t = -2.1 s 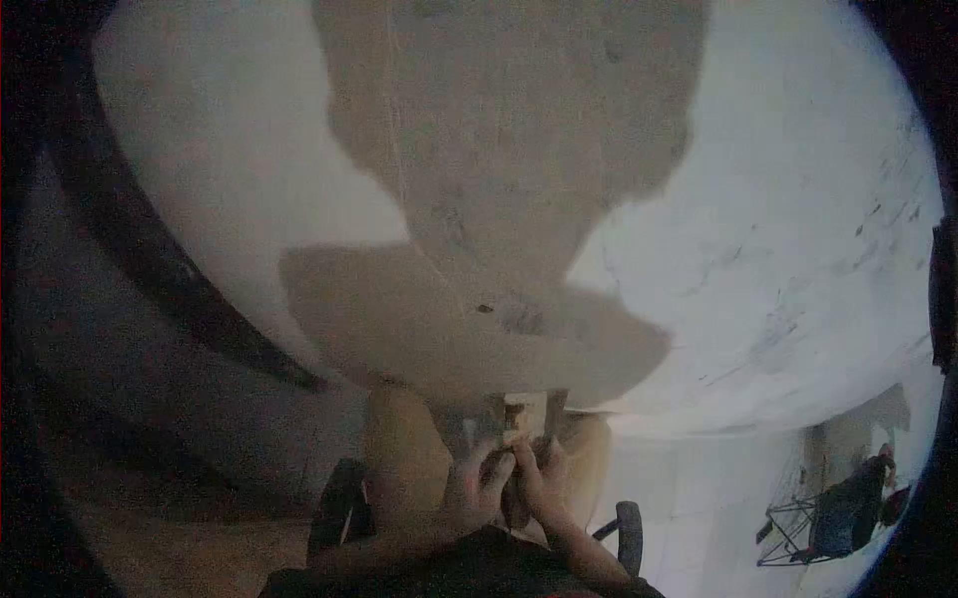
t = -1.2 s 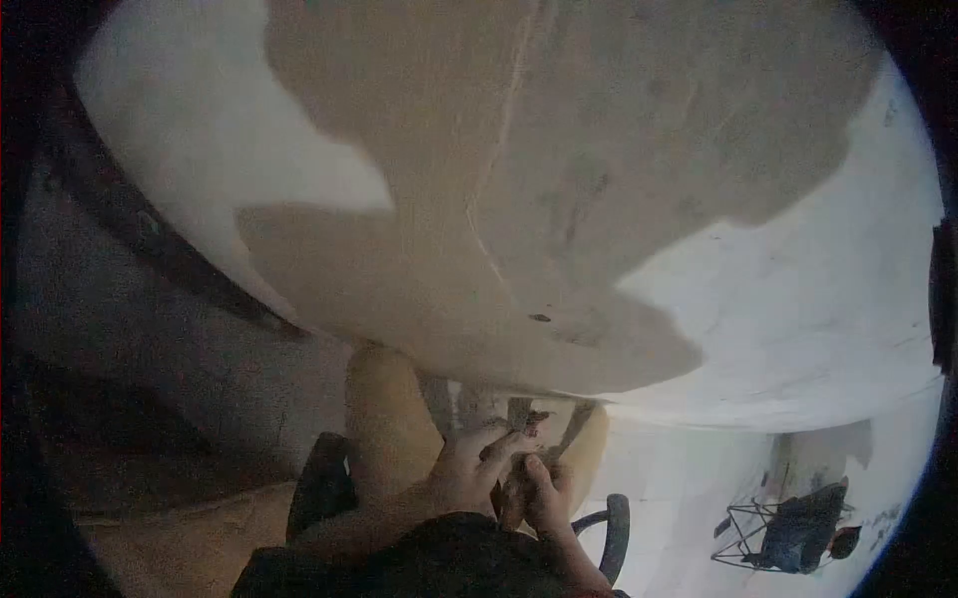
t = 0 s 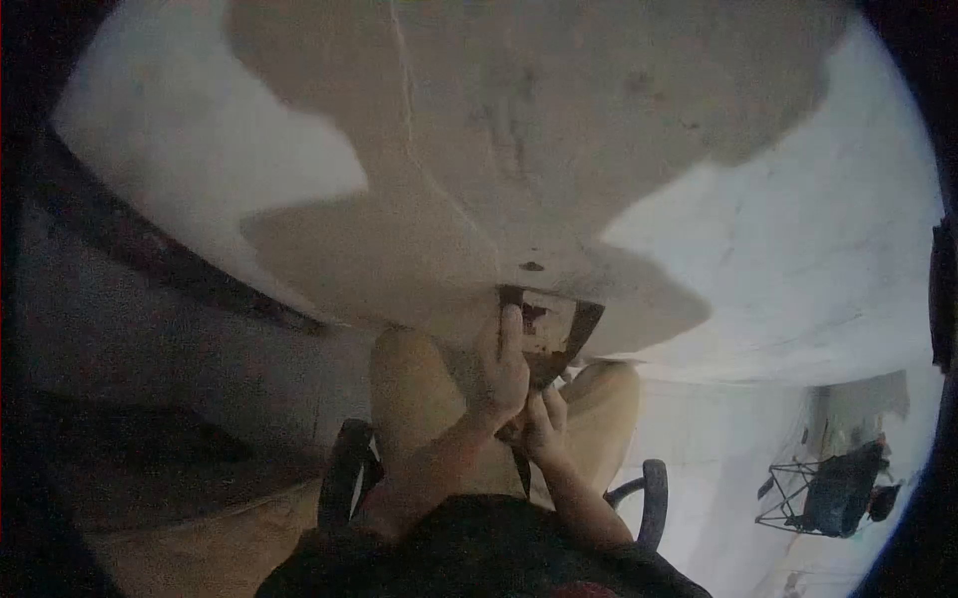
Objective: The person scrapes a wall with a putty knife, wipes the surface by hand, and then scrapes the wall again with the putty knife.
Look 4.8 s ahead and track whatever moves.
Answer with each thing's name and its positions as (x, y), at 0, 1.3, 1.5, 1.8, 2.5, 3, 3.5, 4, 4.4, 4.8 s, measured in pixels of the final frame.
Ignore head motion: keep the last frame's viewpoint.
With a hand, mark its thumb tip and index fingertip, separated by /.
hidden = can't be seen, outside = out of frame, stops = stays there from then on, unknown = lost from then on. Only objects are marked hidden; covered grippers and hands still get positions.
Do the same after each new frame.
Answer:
putty knife with yellow handle: (545, 353) (537, 355) (536, 354) (534, 352) (535, 351) (531, 351) (529, 339) (528, 349) (535, 351) (530, 356)
left hand: (508, 307)/(528, 313) (497, 315)/(509, 317) (498, 316)/(508, 322) (493, 304)/(511, 311) (489, 295)/(511, 313) (493, 300)/(504, 310) (480, 285)/(503, 306) (481, 289)/(505, 301) (487, 298)/(512, 309) (481, 293)/(515, 309)
right hand: (534, 398)/(517, 391) (516, 398)/(510, 389) (523, 391)/(509, 388) (525, 385)/(512, 406) (525, 388)/(507, 407) (518, 394)/(506, 408) (512, 382)/(502, 403) (520, 390)/(508, 413) (525, 399)/(512, 413) (515, 408)/(502, 413)

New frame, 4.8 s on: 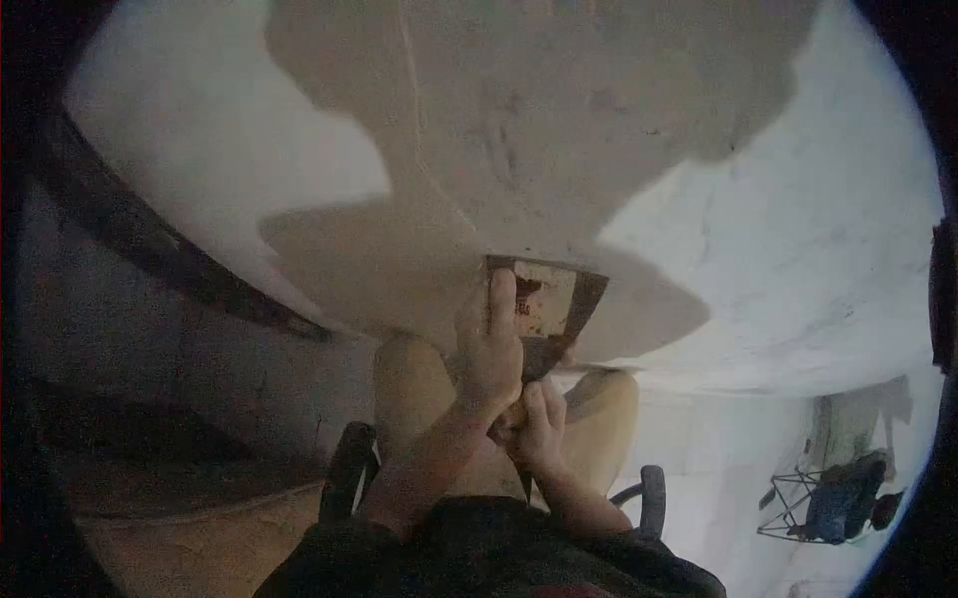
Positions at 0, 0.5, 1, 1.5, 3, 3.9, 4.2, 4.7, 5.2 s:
putty knife with yellow handle: (540, 338) (551, 337) (562, 346) (572, 339) (547, 363) (507, 353) (492, 348) (485, 334) (436, 299)
left hand: (496, 276)/(526, 294) (517, 288)/(502, 274) (563, 310)/(527, 285) (520, 275)/(544, 286) (487, 291)/(523, 293) (442, 262)/(497, 273) (407, 249)/(489, 268) (380, 213)/(475, 230) (319, 179)/(427, 191)
right hand: (526, 390)/(513, 397) (536, 386)/(525, 403) (581, 409)/(558, 358) (574, 398)/(572, 356) (553, 423)/(541, 377) (514, 433)/(499, 385) (504, 428)/(484, 377) (502, 410)/(481, 343) (459, 401)/(441, 333)

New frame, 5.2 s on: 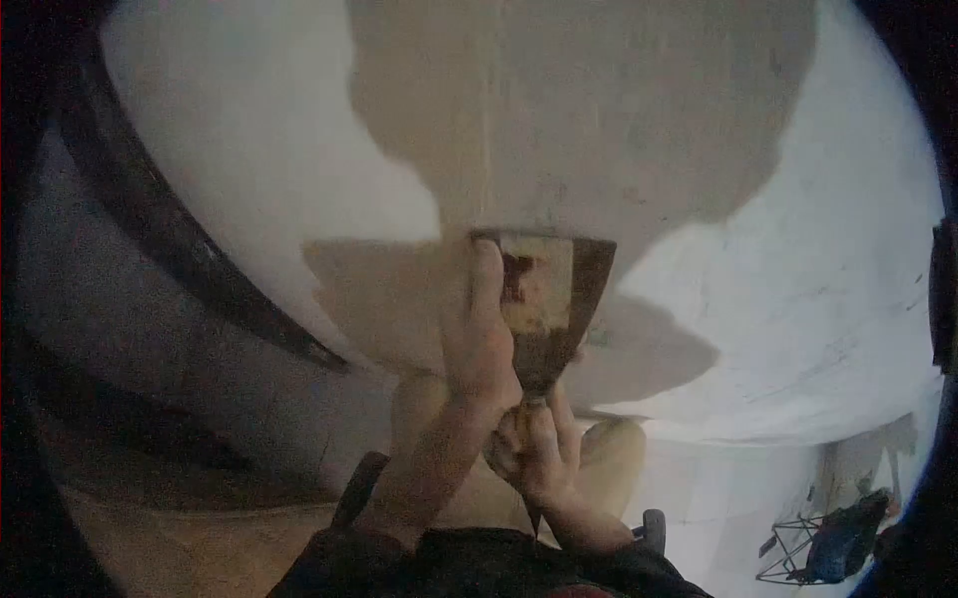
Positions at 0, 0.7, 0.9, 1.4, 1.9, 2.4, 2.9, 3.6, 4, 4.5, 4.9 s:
putty knife with yellow handle: (539, 336) (544, 344) (540, 339) (565, 343) (588, 355) (606, 361) (601, 355) (614, 343) (622, 344) (628, 338) (636, 343)
left hand: (482, 247)/(538, 262) (478, 255)/(524, 262) (480, 246)/(533, 255) (531, 269)/(562, 286) (574, 288)/(586, 309) (602, 292)/(605, 307) (595, 283)/(605, 301) (609, 263)/(617, 278) (618, 255)/(616, 270) (620, 244)/(624, 257) (637, 254)/(635, 262)
right hand: (543, 409)/(525, 363) (547, 412)/(530, 370) (515, 425)/(530, 379) (562, 408)/(550, 369) (577, 404)/(552, 397) (590, 408)/(564, 400) (585, 403)/(559, 384) (598, 398)/(577, 370) (611, 393)/(591, 359) (615, 400)/(596, 366) (623, 401)/(604, 361)

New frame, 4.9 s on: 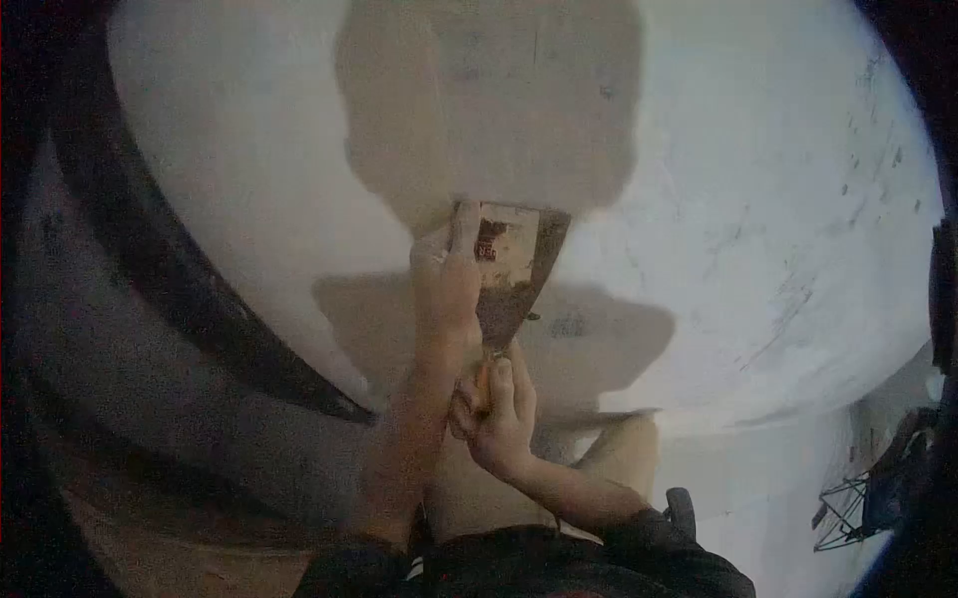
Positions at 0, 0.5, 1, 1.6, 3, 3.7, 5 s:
putty knife with yellow handle: (504, 296) (496, 277) (497, 285) (497, 289) (513, 306) (549, 445) (524, 322)
left hand: (469, 204)/(488, 220) (452, 176)/(470, 188) (455, 187)/(484, 203) (463, 189)/(482, 208) (468, 218)/(474, 223) (490, 425)/(474, 387) (507, 320)/(516, 303)
right hand: (502, 358)/(486, 325) (498, 345)/(476, 313) (499, 350)/(492, 307) (496, 354)/(482, 317) (510, 360)/(497, 333) (559, 486)/(560, 462) (527, 353)/(526, 323)

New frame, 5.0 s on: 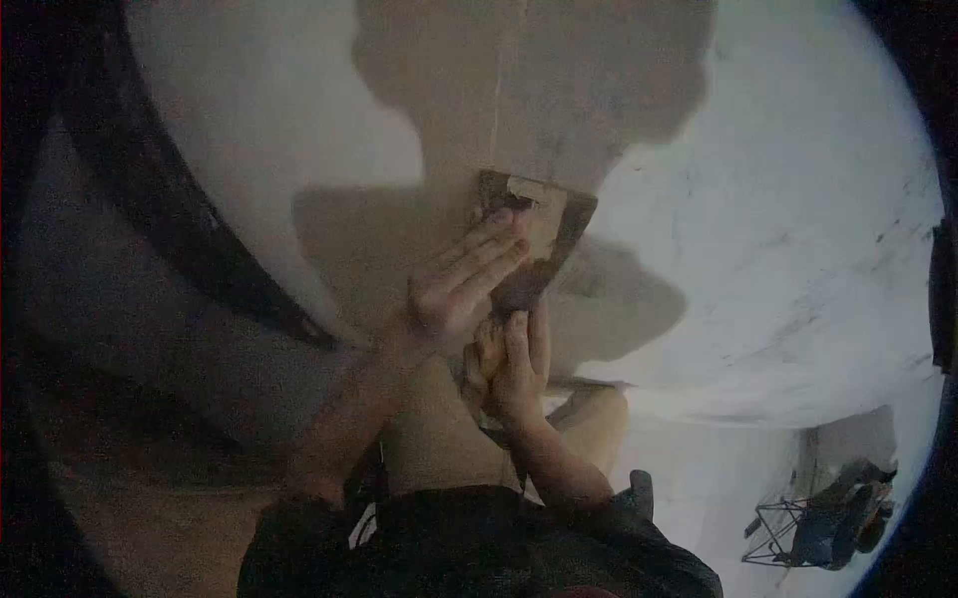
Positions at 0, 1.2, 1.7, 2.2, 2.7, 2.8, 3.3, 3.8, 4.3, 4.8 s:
putty knife with yellow handle: (524, 269) (539, 292) (530, 292) (513, 293) (527, 280) (530, 268) (521, 252) (516, 249) (509, 263) (505, 258)
left hand: (505, 262)/(522, 242) (529, 286)/(540, 268) (523, 286)/(535, 270) (506, 286)/(517, 270) (526, 263)/(531, 247) (530, 250)/(536, 235) (521, 231)/(529, 216) (512, 229)/(523, 210) (516, 242)/(522, 219) (508, 235)/(517, 218)
right hand: (521, 308)/(522, 269) (535, 333)/(528, 300) (523, 336)/(511, 308) (511, 334)/(500, 302) (526, 319)/(510, 288) (532, 305)/(517, 274) (522, 292)/(508, 262) (522, 293)/(504, 260) (505, 311)/(494, 271) (508, 314)/(493, 276)

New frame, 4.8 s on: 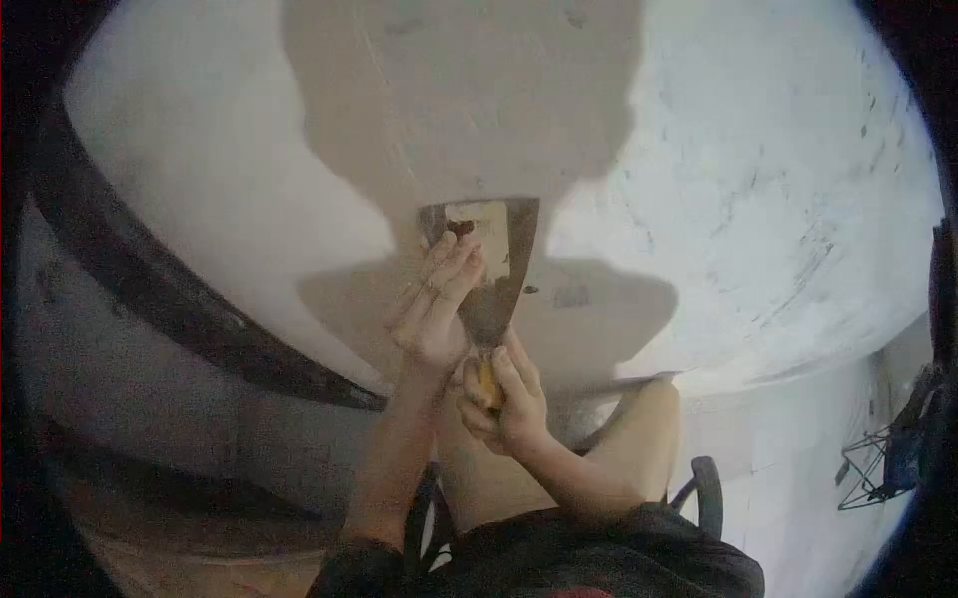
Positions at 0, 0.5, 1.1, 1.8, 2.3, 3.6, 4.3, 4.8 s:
putty knife with yellow handle: (484, 293) (476, 296) (453, 275) (447, 248) (416, 223) (452, 228) (460, 224) (464, 243)
left hand: (476, 271)/(479, 252) (479, 278)/(469, 252) (457, 253)/(447, 223) (440, 207)/(423, 166) (404, 179)/(401, 141) (449, 183)/(439, 150) (455, 189)/(448, 157) (450, 180)/(456, 157)
right hand: (502, 346)/(485, 311) (481, 358)/(465, 321) (461, 345)/(443, 307) (454, 317)/(440, 280) (425, 297)/(414, 254) (464, 305)/(444, 265) (463, 297)/(441, 269) (468, 303)/(448, 260)

